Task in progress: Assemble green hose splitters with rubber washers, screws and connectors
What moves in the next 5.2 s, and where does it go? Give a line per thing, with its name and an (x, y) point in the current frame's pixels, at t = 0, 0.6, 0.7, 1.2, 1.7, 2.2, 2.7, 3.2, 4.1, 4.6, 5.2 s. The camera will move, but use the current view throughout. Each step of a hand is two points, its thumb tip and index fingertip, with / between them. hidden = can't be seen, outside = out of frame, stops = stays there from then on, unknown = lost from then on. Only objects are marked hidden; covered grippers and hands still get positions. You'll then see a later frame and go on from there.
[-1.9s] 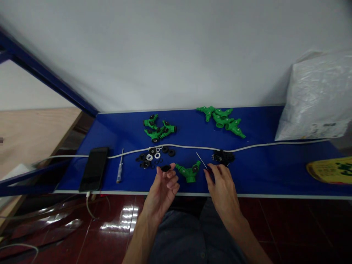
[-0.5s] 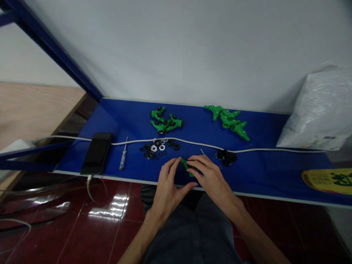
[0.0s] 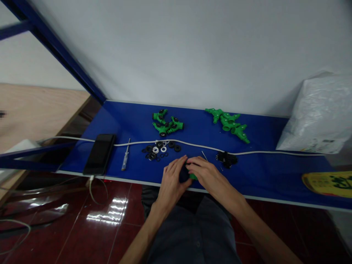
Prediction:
red and clear handled screwdriver: (205, 155) (205, 155) (205, 155) (205, 155) (205, 155) (205, 155) (205, 155) (205, 155) (205, 155) (214, 169) (216, 172)
small metal screw: hidden hidden hidden hidden (202, 167) (202, 158) (196, 162) (191, 167) hidden hidden hidden
left hand: (187, 178)/(187, 158) (189, 180)/(190, 159) (192, 178)/(193, 160) (198, 171)/(200, 163) (196, 174)/(194, 164) (195, 175)/(193, 165) (193, 178)/(192, 168) (193, 175)/(191, 167) (194, 176)/(193, 164) (193, 172)/(194, 168) (192, 171)/(194, 169)
right hand: (191, 170)/(182, 172) (223, 160)/(220, 157) (233, 162)/(230, 163) (224, 169)/(220, 170) (207, 168)/(204, 168) (204, 159)/(201, 160) (201, 163)/(199, 166) (195, 168)/(192, 171) (212, 166)/(210, 165) (216, 172)/(217, 174) (218, 175)/(215, 172)

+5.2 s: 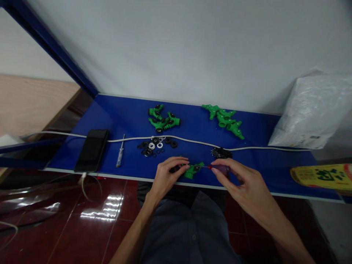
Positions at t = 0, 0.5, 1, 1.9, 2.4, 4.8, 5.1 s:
right hand: (214, 170)/(211, 167) (211, 169)/(209, 167) (218, 175)/(193, 164) (200, 176)/(182, 164) (197, 160)/(187, 158) unknown

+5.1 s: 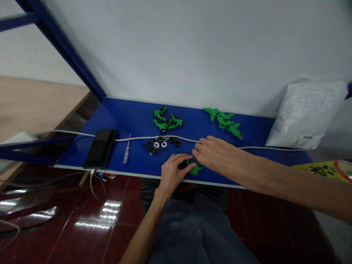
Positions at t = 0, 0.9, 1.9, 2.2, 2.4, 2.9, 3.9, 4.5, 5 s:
right hand: (203, 158)/(197, 156) (200, 158)/(196, 155) (201, 157)/(204, 161) (199, 158)/(193, 157) (197, 159)/(196, 159) (200, 159)/(200, 164) (198, 161)/(199, 165) (201, 163)/(198, 172) (206, 149)/(209, 153)

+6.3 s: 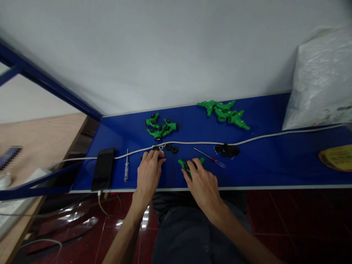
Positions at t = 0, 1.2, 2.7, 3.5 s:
green Y-shaped hose splitter: (190, 166) (195, 162) hidden (192, 182)
left hand: (163, 159)/(164, 157) (190, 167)/(191, 166) (159, 162)/(158, 158) (190, 161)/(188, 162)

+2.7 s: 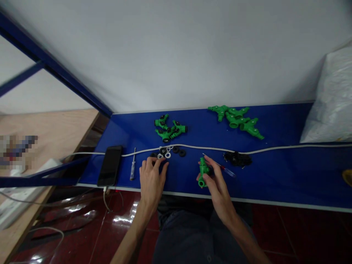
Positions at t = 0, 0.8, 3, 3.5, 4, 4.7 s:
green Y-shaped hose splitter: hidden (201, 189) (203, 168) (202, 174) (202, 174) (197, 168)
left hand: (166, 163)/(165, 159) (200, 166)/(196, 167) (193, 176)/(192, 167) (161, 168)/(161, 163) (168, 159)/(167, 156) (181, 172)/(180, 168)

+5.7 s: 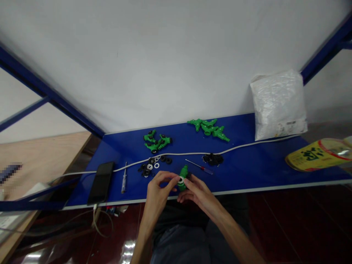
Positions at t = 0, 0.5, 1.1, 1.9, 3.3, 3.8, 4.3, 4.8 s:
green Y-shaped hose splitter: (183, 178) (184, 176) (186, 170) (173, 177) (179, 171) (179, 168) (181, 174) (181, 173)
white rubber washer: (181, 180) (184, 178) (185, 176) (169, 178) (183, 167) hidden hidden hidden
black threaded connector ring: hidden hidden hidden hidden (189, 168) (186, 171) (188, 176) (189, 175)
left hand: (179, 177)/(178, 178) (181, 178)/(181, 175) (182, 175)/(186, 171) (175, 177)/(173, 170) (184, 171)/(184, 161) (177, 168)/(173, 157) (180, 170)/(177, 163) (181, 168)/(176, 162)
right hand: (184, 179)/(179, 177) (182, 178)/(180, 176) (183, 177)/(184, 173) (186, 164)/(185, 170) (187, 172)/(188, 166) (187, 175)/(182, 168) (187, 182)/(185, 175) (192, 177)/(189, 170)

